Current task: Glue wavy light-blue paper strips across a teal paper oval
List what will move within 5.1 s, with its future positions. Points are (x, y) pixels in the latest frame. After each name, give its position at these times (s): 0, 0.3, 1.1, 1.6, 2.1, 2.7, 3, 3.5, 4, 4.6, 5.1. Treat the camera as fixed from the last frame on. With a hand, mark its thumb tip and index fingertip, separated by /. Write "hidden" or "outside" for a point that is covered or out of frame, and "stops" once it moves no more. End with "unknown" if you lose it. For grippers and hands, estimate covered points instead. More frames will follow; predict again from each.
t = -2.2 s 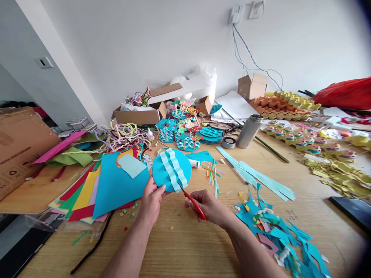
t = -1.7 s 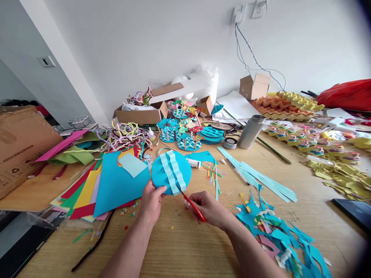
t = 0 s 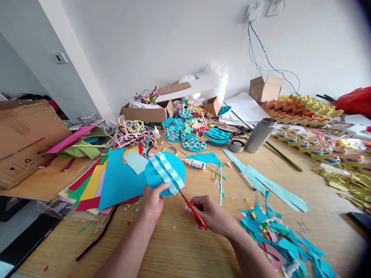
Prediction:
teal paper oval with wavy strips: (165, 174) (160, 172) (163, 175) (168, 178) stops
red-handled scissors: (195, 212) (195, 204) (197, 202) (206, 197) stops
left hand: (171, 183)/(163, 171) (165, 179)/(158, 170) (168, 182)/(162, 175) (175, 185)/(170, 181) stops
right hand: (182, 207)/(194, 218) (194, 202)/(200, 211) (197, 199)/(198, 203) (181, 193)/(184, 200) (182, 194)/(187, 203) (182, 194)/(187, 203) (183, 193)/(187, 201) stops

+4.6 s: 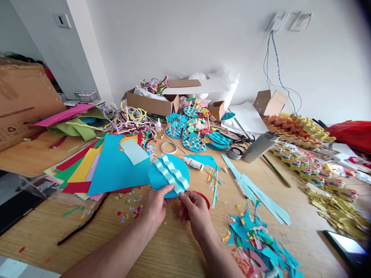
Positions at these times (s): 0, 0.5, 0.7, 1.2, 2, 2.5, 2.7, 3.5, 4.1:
teal paper oval with wavy strips: (169, 176) (169, 176) (169, 176) (170, 176) (180, 181) (182, 182) (183, 181) (182, 181) (167, 170)
red-handled scissors: (204, 198) (204, 198) (204, 198) (204, 198) (204, 198) (204, 198) (204, 198) (204, 198) (192, 202)
left hand: (176, 184)/(171, 181) (175, 183)/(170, 179) (175, 184)/(170, 179) (177, 183)/(172, 179) (185, 192)/(181, 179) (182, 192)/(182, 178) (185, 192)/(184, 180) (185, 192)/(182, 178) (173, 180)/(167, 170)
right hand: (179, 191)/(181, 202) (181, 189)/(181, 201) (178, 191)/(181, 204) (179, 192)/(181, 204) (198, 184)/(193, 189) (201, 184)/(198, 190) (201, 184)/(198, 191) (199, 185)/(197, 193) (194, 199)/(198, 203)

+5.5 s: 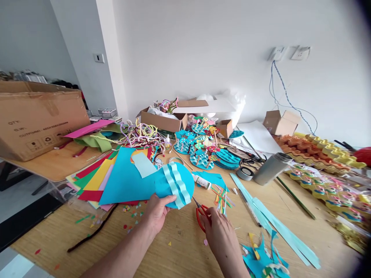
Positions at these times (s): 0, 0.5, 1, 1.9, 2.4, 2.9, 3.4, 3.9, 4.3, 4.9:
teal paper oval with wavy strips: (174, 185) (179, 188) (187, 197) (185, 204) (185, 205) (176, 190) (175, 185) (175, 188) (178, 196) (179, 208)
red-handled scissors: (202, 214) (209, 209) (215, 209) (210, 211) (211, 211) (206, 213) (201, 219) (204, 214) (207, 217) (207, 217)
left hand: (178, 195)/(174, 186) (183, 199)/(179, 187) (187, 206)/(188, 195) (177, 191)/(172, 178) (178, 192)/(176, 182) (167, 186)/(162, 171) (166, 185)/(157, 170) (169, 189)/(161, 173) (172, 195)/(166, 176) (169, 186)/(164, 178)
right hand: (207, 215)/(206, 220) (205, 206)/(205, 206) (206, 207)/(210, 208) (202, 209)/(206, 208) (203, 209)/(207, 208) (204, 212)/(206, 215) (205, 210)/(201, 208) (209, 211)/(205, 208) (230, 202)/(227, 199) (259, 201)/(256, 198)

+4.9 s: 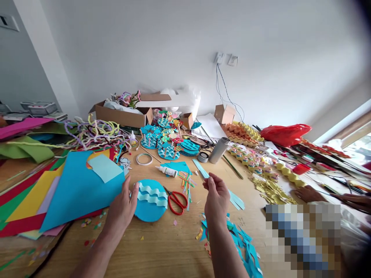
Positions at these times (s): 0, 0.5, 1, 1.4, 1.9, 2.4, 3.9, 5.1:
white glue bottle: (168, 171) (166, 171) (178, 171) (176, 181) (172, 189) (169, 189) (146, 194) (146, 196)
left hand: (138, 184)/(131, 177) (137, 187)/(130, 183) (132, 191)/(130, 189) (135, 199)/(131, 201) (147, 224)/(143, 223) (160, 236)/(156, 236) (159, 240)/(156, 235) (159, 239)/(158, 232)
right hand: (210, 176)/(209, 175) (169, 175)/(168, 171) (182, 167)/(180, 169) (186, 178)/(186, 179) (184, 179)/(180, 185) (171, 190)/(174, 187) (149, 201)/(154, 195) (148, 204)/(153, 198)

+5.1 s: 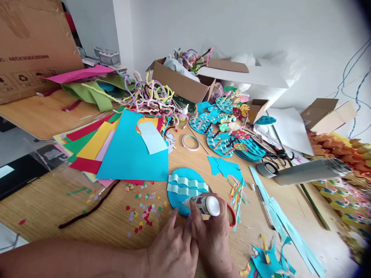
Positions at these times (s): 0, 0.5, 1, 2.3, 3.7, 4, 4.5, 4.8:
white glue bottle: (205, 205) (205, 204) (205, 205) (229, 205) (220, 206) (219, 205) (244, 206) (244, 215)
left hand: (196, 249)/(194, 236) (196, 249)/(196, 233) (196, 250)/(196, 233) (192, 246)/(186, 246) stops
right hand: (194, 204)/(201, 200) (194, 206)/(202, 198) (194, 206)/(203, 198) (217, 200)/(225, 202) (210, 202)/(219, 202) (210, 203)/(218, 203) (240, 198)/(239, 203) (236, 206)/(242, 211)

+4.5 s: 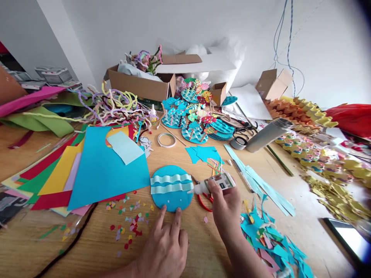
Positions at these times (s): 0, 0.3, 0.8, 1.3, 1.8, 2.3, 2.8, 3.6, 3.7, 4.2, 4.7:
white glue bottle: (216, 184) (218, 191) (213, 193) (211, 192) (212, 193) (211, 194) (211, 192) (173, 193) (172, 193) stops
left hand: (185, 238)/(180, 240) (185, 237)/(180, 240) (185, 236)/(181, 240) (186, 237)/(180, 240) (186, 237)/(180, 241) (185, 236)/(180, 241) (184, 242)/(180, 237) (186, 246)/(184, 239) (186, 247)/(183, 238) (188, 248)/(186, 239) (187, 250)/(183, 245)
right hand: (210, 178)/(213, 183) (210, 186)/(217, 188) (202, 190)/(210, 189) (201, 191)/(210, 188) (201, 191)/(210, 188) (200, 193)/(208, 189) (202, 188)/(208, 189) (163, 197)/(170, 191) (162, 198)/(169, 192) stops

